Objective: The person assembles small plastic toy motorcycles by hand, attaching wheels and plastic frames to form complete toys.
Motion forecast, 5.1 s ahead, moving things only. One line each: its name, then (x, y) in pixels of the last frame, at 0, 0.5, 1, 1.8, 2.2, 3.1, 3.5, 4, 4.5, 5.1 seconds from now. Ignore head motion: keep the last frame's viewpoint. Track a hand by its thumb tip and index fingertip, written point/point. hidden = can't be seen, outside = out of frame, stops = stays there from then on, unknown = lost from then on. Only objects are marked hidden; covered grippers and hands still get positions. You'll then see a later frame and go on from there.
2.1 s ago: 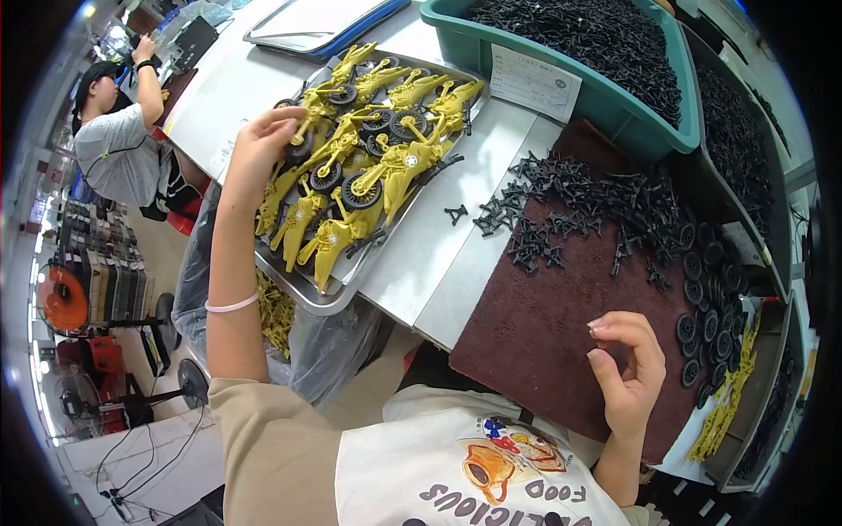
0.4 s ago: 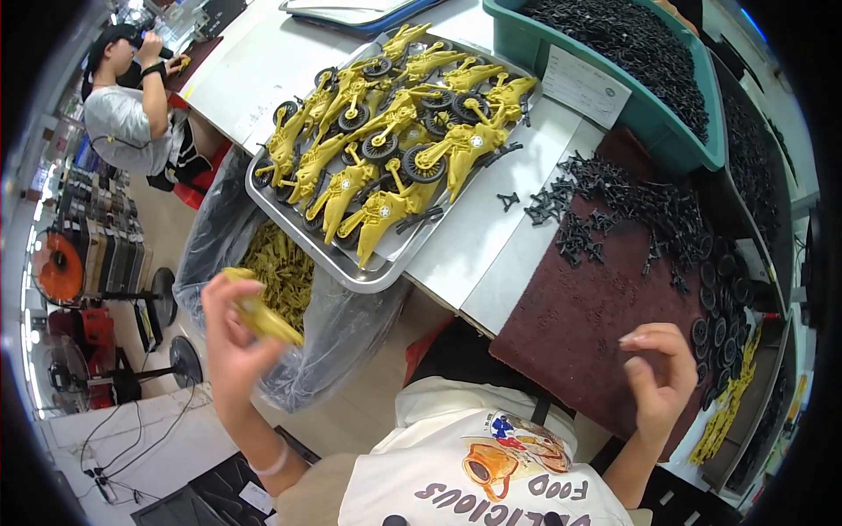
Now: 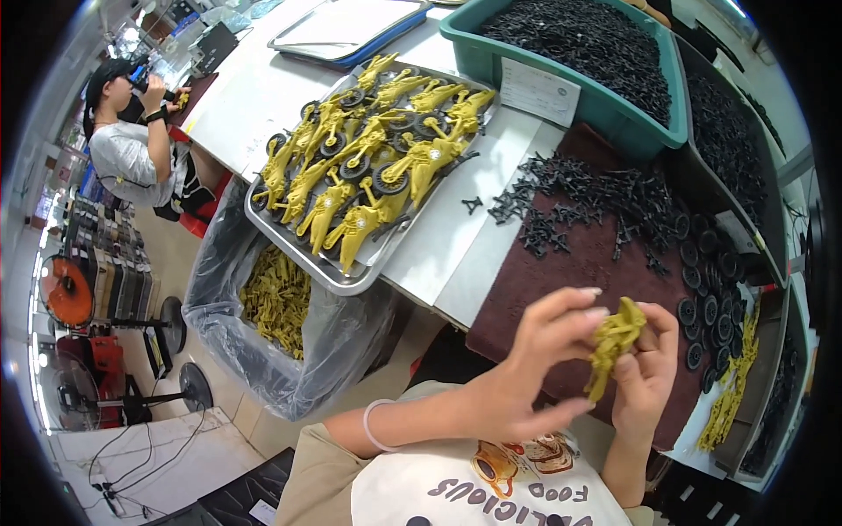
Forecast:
yellow motorcycle body half: (621, 342) (619, 365) (616, 365) (642, 337) (637, 349) (644, 356) stops
yellow motorcycle body half: (609, 342) (593, 367) (588, 367) (543, 301) (538, 316) stops
black spoked toy wheel: hidden hidden hidden hidden hidden (729, 328) (677, 381) (660, 379) stops
black spoked toy wheel: hidden hidden hidden hidden hidden (700, 283) (692, 283) (622, 364) (606, 366) (641, 361)
left hand: (583, 401)/(606, 314) (596, 347)/(611, 337) (606, 355)/(614, 344) (566, 272)/(573, 251) (564, 288)/(579, 275) (693, 286)/(703, 275) (680, 285)/(697, 280) (606, 385)/(624, 369) (590, 390)/(608, 386) (617, 322)/(630, 311)
right hand: (620, 353)/(644, 303) (611, 382)/(643, 324) (613, 366)/(626, 353) (666, 326)/(678, 314) (660, 350)/(668, 341) (733, 333)/(734, 319) (678, 379)/(681, 367) (664, 376)/(669, 372) (665, 379)/(670, 374) (679, 309)/(688, 292)

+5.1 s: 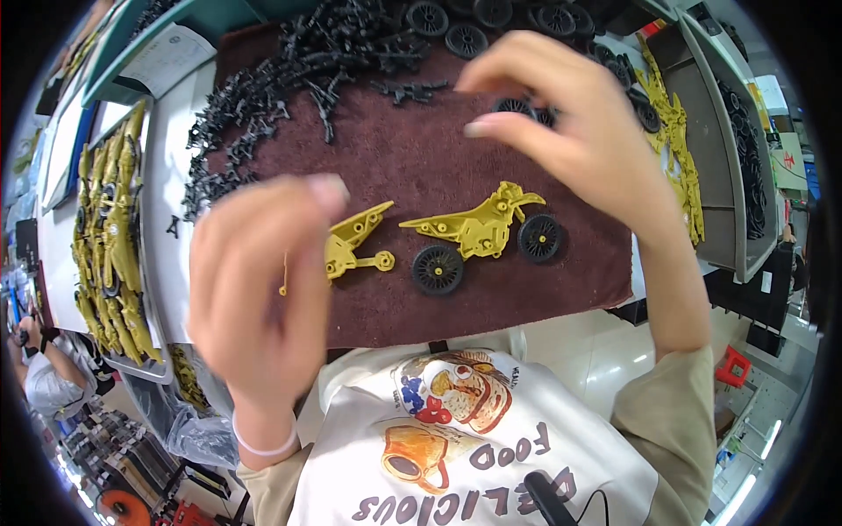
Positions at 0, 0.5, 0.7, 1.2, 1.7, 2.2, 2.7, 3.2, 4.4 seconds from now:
yellow motorcycle body half: (480, 229) (486, 229) (496, 238) (484, 233) (485, 257) (484, 266) (482, 256) (459, 244) (459, 244)
black spoked toy wheel: (541, 238) (541, 238) (538, 246) (539, 246) (540, 270) (531, 278) (514, 279) stops
black spoked toy wheel: (437, 270) (436, 274) (436, 276) (436, 280) (429, 299) (423, 288) (418, 278) (414, 269) (414, 269)
black toy handlebar: hidden (408, 62) (493, 89) (580, 173) (518, 211) (509, 209) (504, 222) (488, 204) (488, 204)
left hand: (347, 246)/(346, 221) (474, 262)/(467, 204) (480, 267)/(469, 221) (458, 243)/(450, 217) (457, 245)/(446, 232) (458, 243)/(451, 241) (458, 257)/(449, 248) (234, 165)/(222, 152) (202, 165)/(194, 173)
right hand: (492, 127)/(491, 95) (432, 64)/(440, 53) (500, 105)/(503, 94) (567, 180)/(562, 162) (516, 205)/(509, 183) (522, 217)/(506, 201) (511, 184)/(505, 164) (436, 84)/(429, 64) (494, 200)/(481, 172)

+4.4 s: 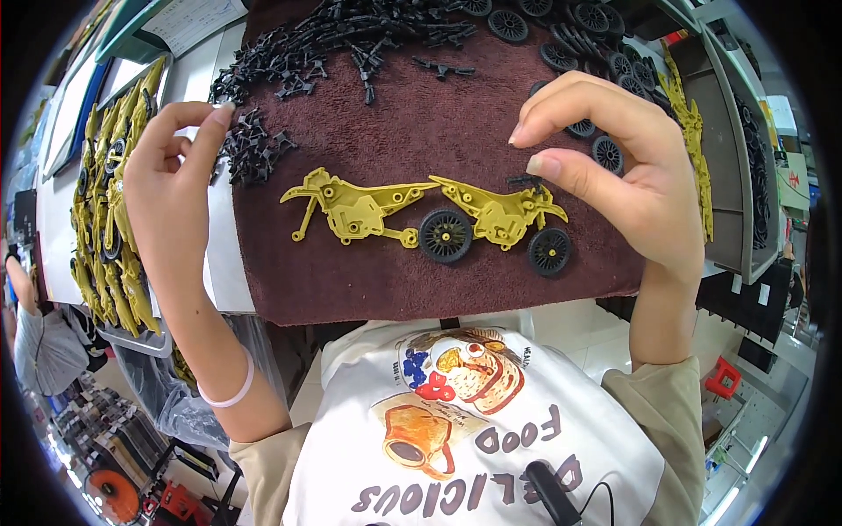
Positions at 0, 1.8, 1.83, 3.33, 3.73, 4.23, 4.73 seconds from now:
yellow motorcycle body half: (500, 214) (523, 196) (523, 198) (332, 230) (405, 215) stops
yellow motorcycle body half: (353, 210) (353, 210) (353, 210) (542, 61) (589, 133) (430, 156) (388, 213)
black spoked toy wheel: (550, 251) (589, 179) (589, 180) (387, 230) (462, 234) stops
black spoked toy wheel: (445, 235) (483, 271) (483, 273) (292, 291) (359, 260) hidden hidden
black toy handlebar: (529, 180) (497, 120) (497, 121) (332, 160) (426, 159) stops
small black toy kickstand: (226, 108) (556, 226) (550, 225) (356, 275) (413, 257) stops
left hand: (227, 117)/(216, 127) (507, 183)/(487, 193) (507, 184)/(488, 192) (320, 219)/(317, 228) (350, 190)/(334, 157) (418, 241)/(388, 154) (354, 255)/(352, 189)
right hand: (542, 172)/(533, 144) (553, 239)/(573, 224) (551, 237)/(569, 224) (570, 112)/outside (582, 168)/(642, 29) (461, 174)/(501, 47) (453, 214)/(435, 160)

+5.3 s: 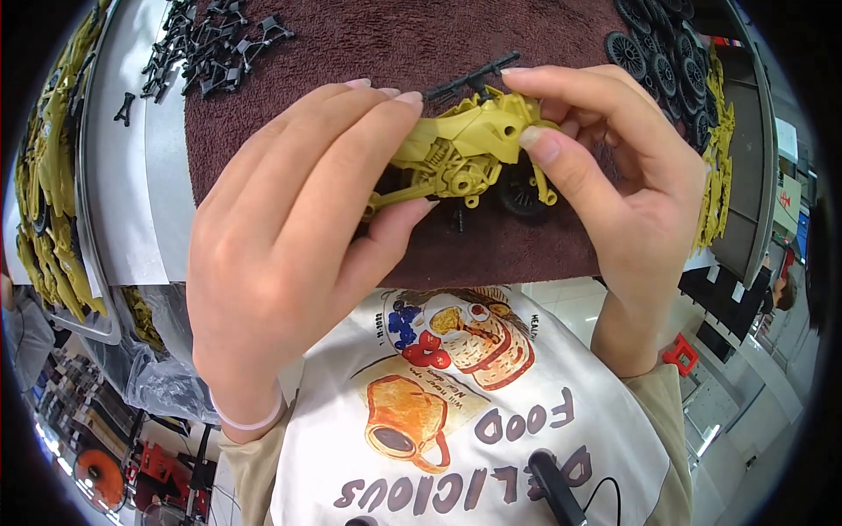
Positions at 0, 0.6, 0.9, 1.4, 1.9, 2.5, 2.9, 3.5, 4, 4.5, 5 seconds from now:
yellow motorcycle body half: (458, 171) (450, 168) (447, 169) (450, 168) (448, 166) (441, 164) (439, 199) (424, 197) (460, 227) (452, 164) hidden
yellow motorcycle body half: (458, 145) (447, 146) (444, 148) (450, 150) (449, 153) (444, 151) (439, 226) (419, 223) (453, 253) (439, 175) hidden
black spoked toy wheel: (526, 191) (520, 190) (517, 193) (517, 201) (538, 186) (533, 173) hidden hidden hidden hidden hidden
black spoked toy wheel: hidden (359, 199) (355, 201) (363, 201) (370, 218) (373, 220) (309, 253) (290, 255) (339, 288) (308, 152) hidden
black toy handlebar: (471, 78) (472, 76) (470, 76) (476, 81) (475, 91) (483, 87) (607, 200) (613, 199) (595, 237) (555, 225) hidden
small black toy kickstand: (459, 220) (457, 224) (453, 226) (456, 227) (467, 235) (455, 232) hidden hidden hidden hidden hidden
left hand: (371, 192)/(400, 106) (384, 206)/(387, 113) (386, 215)/(356, 105) (383, 225)/(350, 121) (375, 178)/(352, 120) (356, 145)/(338, 123) (430, 308)/(374, 164) (423, 300)/(352, 153) (426, 378)/(320, 248) (385, 271)/(308, 109) unknown
right hand: (540, 143)/(523, 85) (524, 141)/(518, 93) (521, 158)/(517, 99) (521, 167)/(510, 97) (476, 177)/(503, 106) (455, 194)/(511, 36) (482, 359)/(569, 77) (521, 270)/(525, 174) (492, 287)/(511, 221) (455, 310)/(489, 151) (487, 183)/(497, 74)

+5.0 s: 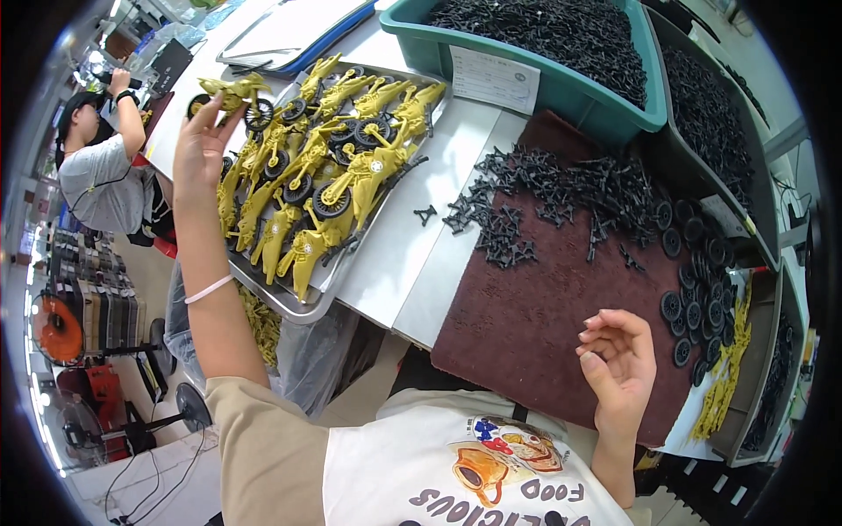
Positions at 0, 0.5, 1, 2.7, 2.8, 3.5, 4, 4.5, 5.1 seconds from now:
yellow motorcycle body half: (233, 91) (242, 122) (228, 131) (232, 199) (232, 199) hidden hidden hidden hidden
yellow motorcycle body half: (233, 93) (242, 125) (229, 133) (232, 201) (232, 201) hidden hidden hidden hidden
black spoked toy wheel: (259, 113) (263, 132) (260, 124) (228, 173) (228, 173) hidden hidden hidden hidden
black spoked toy wheel: (203, 109) (204, 142) (216, 158) (208, 229) (208, 229) hidden hidden hidden hidden
black toy handlebar: (253, 67) (248, 102) (226, 104) hidden hidden hidden hidden hidden hidden
yellow motorcycle body half: hidden hidden hidden hidden hidden (538, 392) (580, 408) (615, 373) (615, 382)
yellow motorcycle body half: hidden hidden hidden hidden hidden (536, 374) (558, 362) (528, 323) (532, 313)
left hand: (217, 101)/(215, 96) (224, 130)/(215, 129) (219, 135)/(211, 124) (297, 340)/(288, 324) (277, 334)/(269, 321) (510, 362)/(532, 339) (546, 367)/(552, 350) (558, 284)/(554, 262) (577, 395)/(609, 357)
right hand: (584, 359)/(605, 315) (573, 362)/(588, 333) (584, 363)/(591, 344) (581, 387)/(582, 374) (591, 382)/(590, 371) (514, 422)/(557, 354) (587, 409)/(603, 394) (635, 335)/(627, 330) (714, 325)/(717, 310)

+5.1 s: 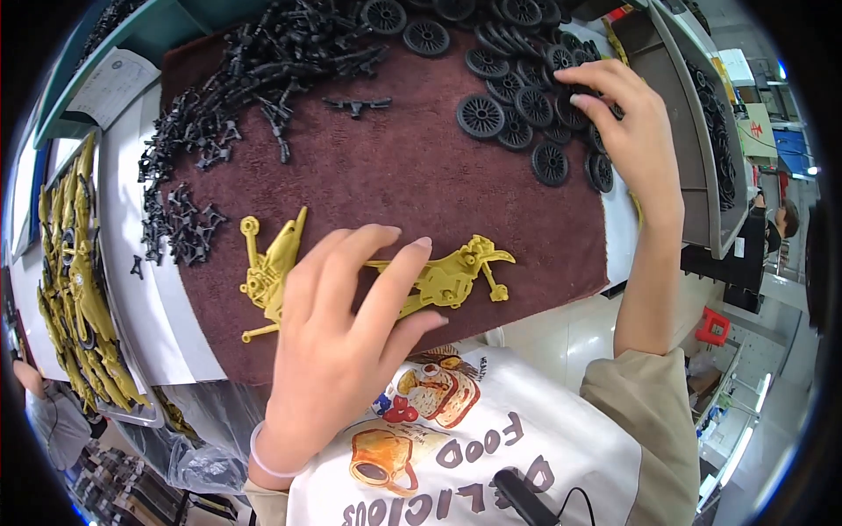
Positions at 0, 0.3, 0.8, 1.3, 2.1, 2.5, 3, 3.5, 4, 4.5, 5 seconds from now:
yellow motorcycle body half: (445, 280) (446, 257) (450, 253) (445, 255) (447, 258) (441, 256) (434, 253) (434, 253) (434, 253) (445, 245) (447, 248)
black spoked toy wheel: (575, 103) (585, 181) (619, 114) (554, 240) (514, 272) (498, 266) (499, 256) stops
black spoked toy wheel: hidden hidden hidden hidden hidden hidden (573, 152) (386, 293) (388, 294) hidden hidden
black toy handlebar: hidden hidden hidden hidden hidden hidden hidden hidden hidden (497, 98) (476, 205)
left hand: (415, 317)/(411, 254) (416, 294)/(414, 244) (415, 283)/(414, 233) (412, 291)/(413, 235) (412, 290)/(416, 239) (409, 285)/(412, 233) (383, 310)/(360, 254) (347, 323)/(321, 277) (241, 236)/(234, 212) (437, 283)/(424, 225) (421, 281)/(425, 226)
right hand: (581, 100)/(573, 79) (604, 151)/(595, 132) (634, 109)/(630, 90) (580, 208)/(573, 174) (519, 266)/(526, 253) (521, 251)/(522, 236) (581, 152)/(573, 130) (403, 274)/(391, 274) (323, 130)/(273, 119) (486, 94)/(487, 83) (507, 203)/(491, 182)

